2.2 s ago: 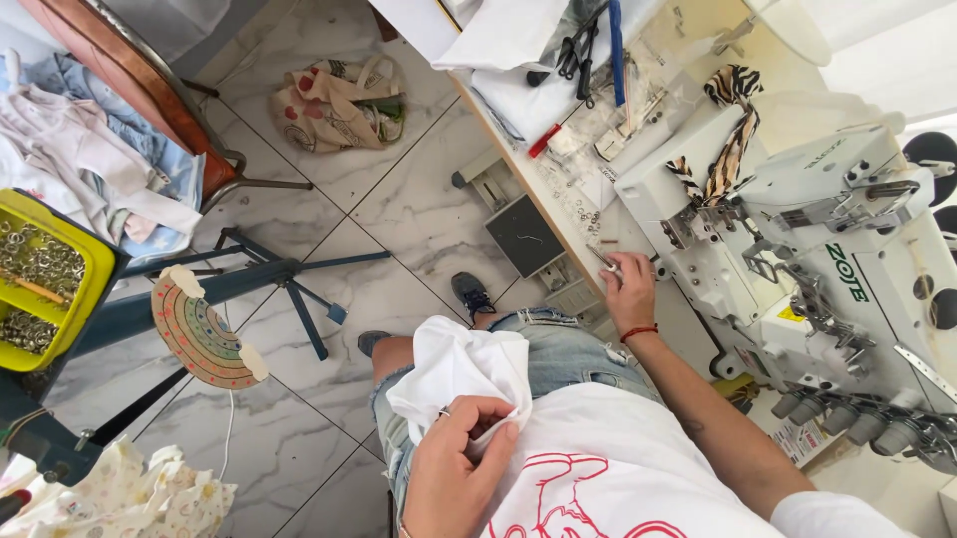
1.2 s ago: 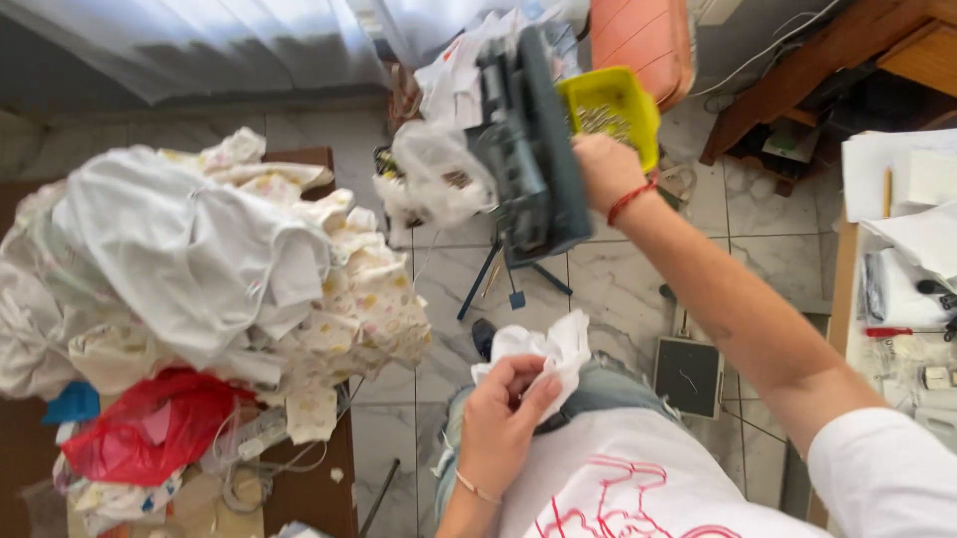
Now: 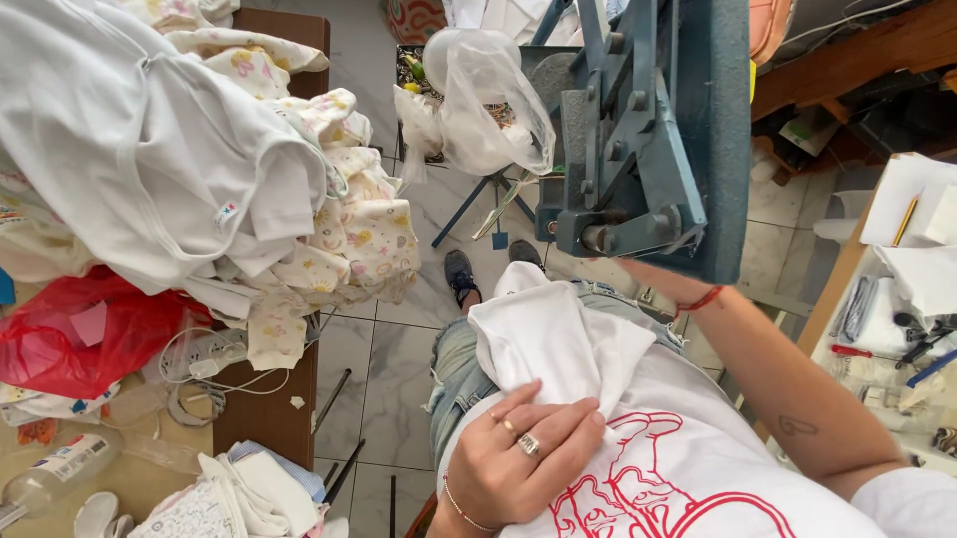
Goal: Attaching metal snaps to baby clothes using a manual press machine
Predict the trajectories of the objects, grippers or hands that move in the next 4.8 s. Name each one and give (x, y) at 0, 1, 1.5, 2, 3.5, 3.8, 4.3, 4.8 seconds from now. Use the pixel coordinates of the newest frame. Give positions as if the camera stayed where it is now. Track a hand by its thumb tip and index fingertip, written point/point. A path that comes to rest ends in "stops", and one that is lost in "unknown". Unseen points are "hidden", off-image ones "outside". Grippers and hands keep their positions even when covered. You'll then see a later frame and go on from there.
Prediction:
white baby garment: (550, 336) (556, 308) (567, 306) (565, 304) (552, 317) (545, 315) (551, 283) (555, 275)
left hand: (596, 439)/(597, 420) (586, 362)/(581, 351) (597, 359)/(590, 351) (593, 359)/(590, 349) (598, 377)/(608, 371) (596, 373)/(589, 358) (555, 287)/(555, 278) (558, 274)/(562, 267)
right hand: (562, 244)/(552, 222) (613, 218)/(593, 198) (612, 228)/(590, 215) (624, 224)/(593, 217) (688, 100)/(694, 118) (690, 120)/(695, 121) (590, 200)/(589, 194) (594, 220)/(584, 213)

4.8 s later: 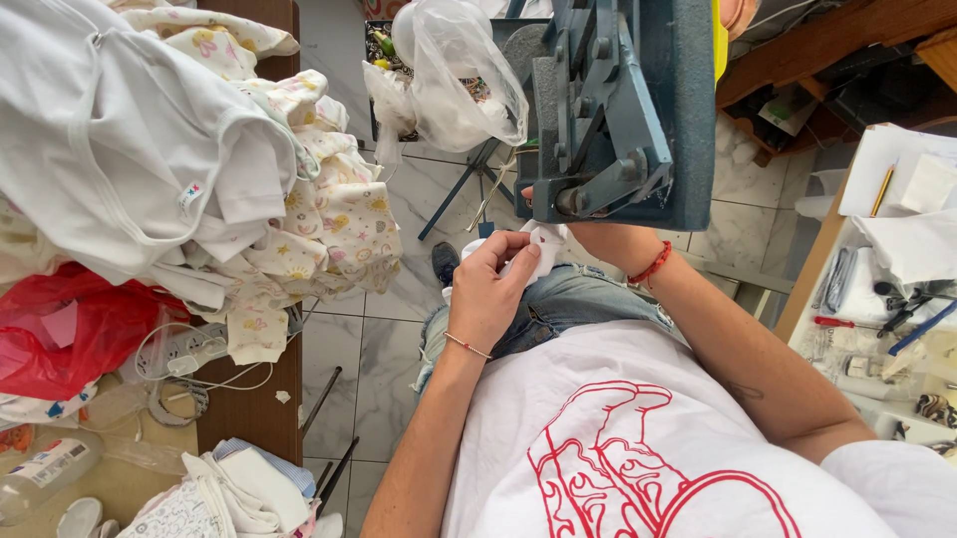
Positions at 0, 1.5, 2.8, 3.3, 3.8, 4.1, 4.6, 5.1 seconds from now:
white baby garment: (531, 250) (471, 237) (453, 231) (437, 230) (516, 265) (526, 270) (511, 273) (418, 285)
left hand: (532, 246)/(535, 240) (533, 212)/(532, 210) (520, 209)/(524, 211) (523, 228)/(526, 219) (508, 270)/(510, 278) (512, 283)/(513, 288) (475, 283)/(478, 287) (350, 296)/(351, 299)
right hand: (569, 195)/(559, 188) (603, 245)/(587, 235) (617, 224)/(614, 230) (624, 218)/(622, 229) (643, 123)/(651, 137) (636, 50)/(647, 56) (640, 26)/(647, 42) (564, 139)/(572, 136)

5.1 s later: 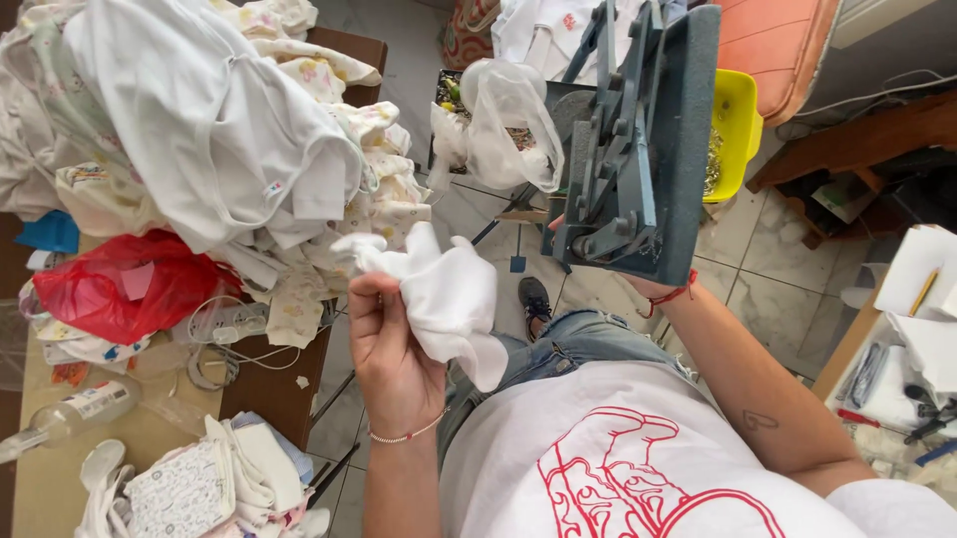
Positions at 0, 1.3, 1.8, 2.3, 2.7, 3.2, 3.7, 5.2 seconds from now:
white baby garment: (441, 296) (426, 269) (412, 290) (398, 300) (394, 314) (381, 412) (466, 381) (439, 389)
left hand: (383, 294)/(384, 296) (489, 320)/(409, 290) (444, 322)/(386, 319) (431, 333)/(379, 322) (420, 345)/(359, 325) (308, 443)/(293, 414) (450, 444)/(429, 441) (450, 420)/(453, 397)
right hand: (594, 194)/(601, 192) (683, 161)/(688, 167) (700, 172)/(687, 169) (577, 251)/(551, 242) (589, 247)/(557, 233) (434, 371)/(428, 362) (514, 350)/(534, 372) (480, 434)/(473, 437)

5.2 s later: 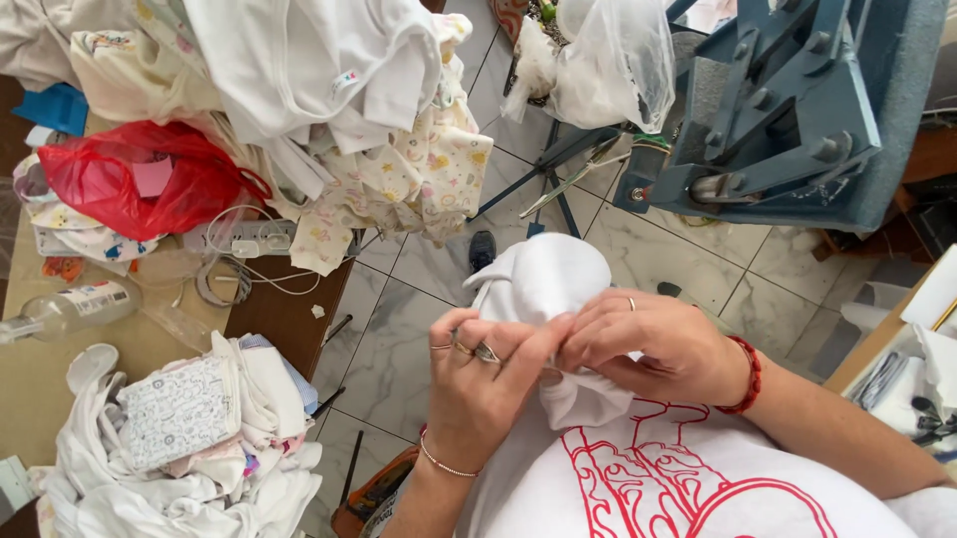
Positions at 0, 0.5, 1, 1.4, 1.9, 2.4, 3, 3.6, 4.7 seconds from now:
white baby garment: (547, 306) (543, 288) (540, 280) (528, 294) (543, 291) (557, 283) (576, 242) (658, 221) (670, 235)
left hand: (556, 341)/(562, 317) (531, 309)/(519, 309) (510, 295)/(493, 292) (527, 328)/(511, 325) (538, 330)/(513, 330) (552, 331)/(531, 335) (651, 294)/(644, 294) (731, 289)/(736, 278) (706, 298)/(687, 289)
right hand: (591, 358)/(585, 360) (633, 369)/(630, 371) (635, 340)/(633, 316) (676, 295)/(647, 312) (683, 305)/(682, 298) (665, 305)/(682, 285) (662, 304)/(677, 269) (712, 295)/(713, 284) (715, 287)/(701, 282)

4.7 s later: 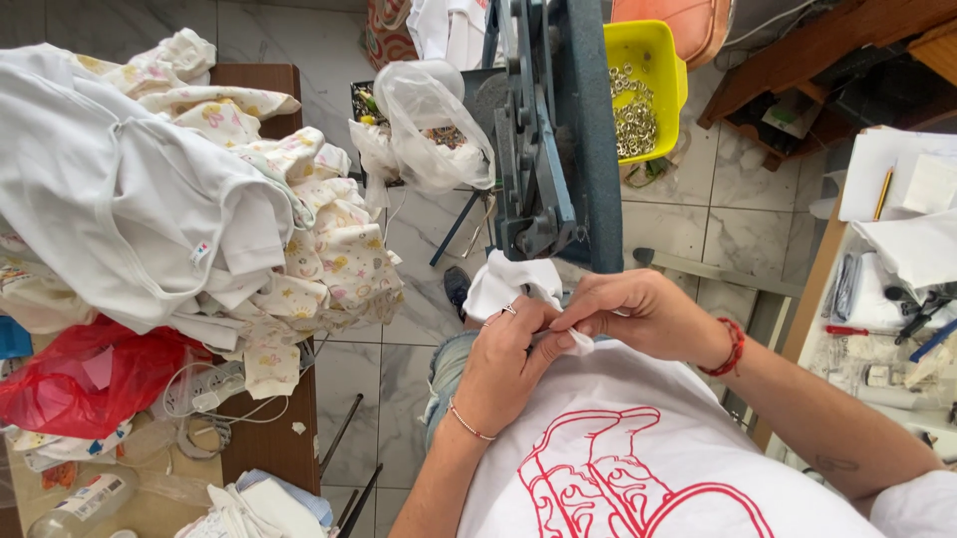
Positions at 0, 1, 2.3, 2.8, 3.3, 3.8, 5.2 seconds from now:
white baby garment: (519, 288) (450, 233) (441, 224) (476, 260) (445, 244) (501, 263) (518, 286)
left hand: (572, 333)/(560, 325) (499, 232)/(498, 240) (493, 235)/(493, 239) (493, 240)/(494, 242) (495, 240)/(498, 242) (495, 238)/(498, 241) (535, 314)/(533, 320)
right hand: (569, 326)/(555, 326) (589, 275)/(592, 243) (551, 251)/(554, 244) (489, 253)/(494, 242) (529, 263)/(524, 255) (530, 265)/(523, 256) (578, 298)/(578, 296)

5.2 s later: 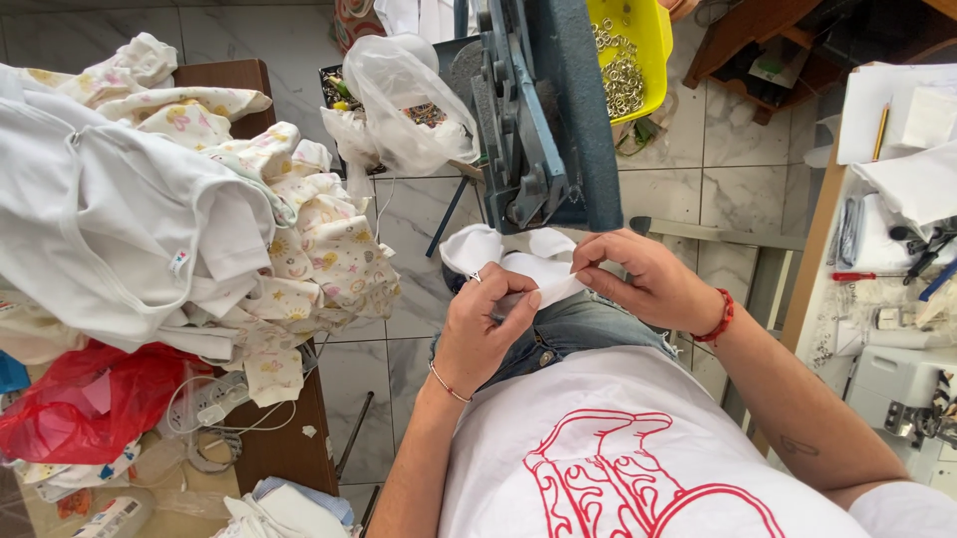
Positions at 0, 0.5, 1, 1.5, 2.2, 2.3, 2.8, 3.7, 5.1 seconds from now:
white baby garment: (516, 265) (606, 244) (592, 266) (602, 258) (542, 274) (536, 281) (539, 292) (504, 290) (564, 305)
left hand: (537, 292)/(535, 298) (593, 263)/(589, 273) (641, 328)/(648, 327) (650, 342)/(659, 297) (609, 333)/(605, 332) (619, 351)/(604, 354) (614, 362)/(601, 360) (557, 332)/(556, 331) (556, 344)/(549, 323)
right hand: (579, 271)/(579, 268) (627, 255)/(626, 260) (682, 307)/(674, 323) (652, 342)/(683, 291) (594, 78)/(597, 81) (595, 86)/(601, 82) (620, 91)/(608, 97) (527, 202)/(530, 213) (677, 363)/(650, 365)

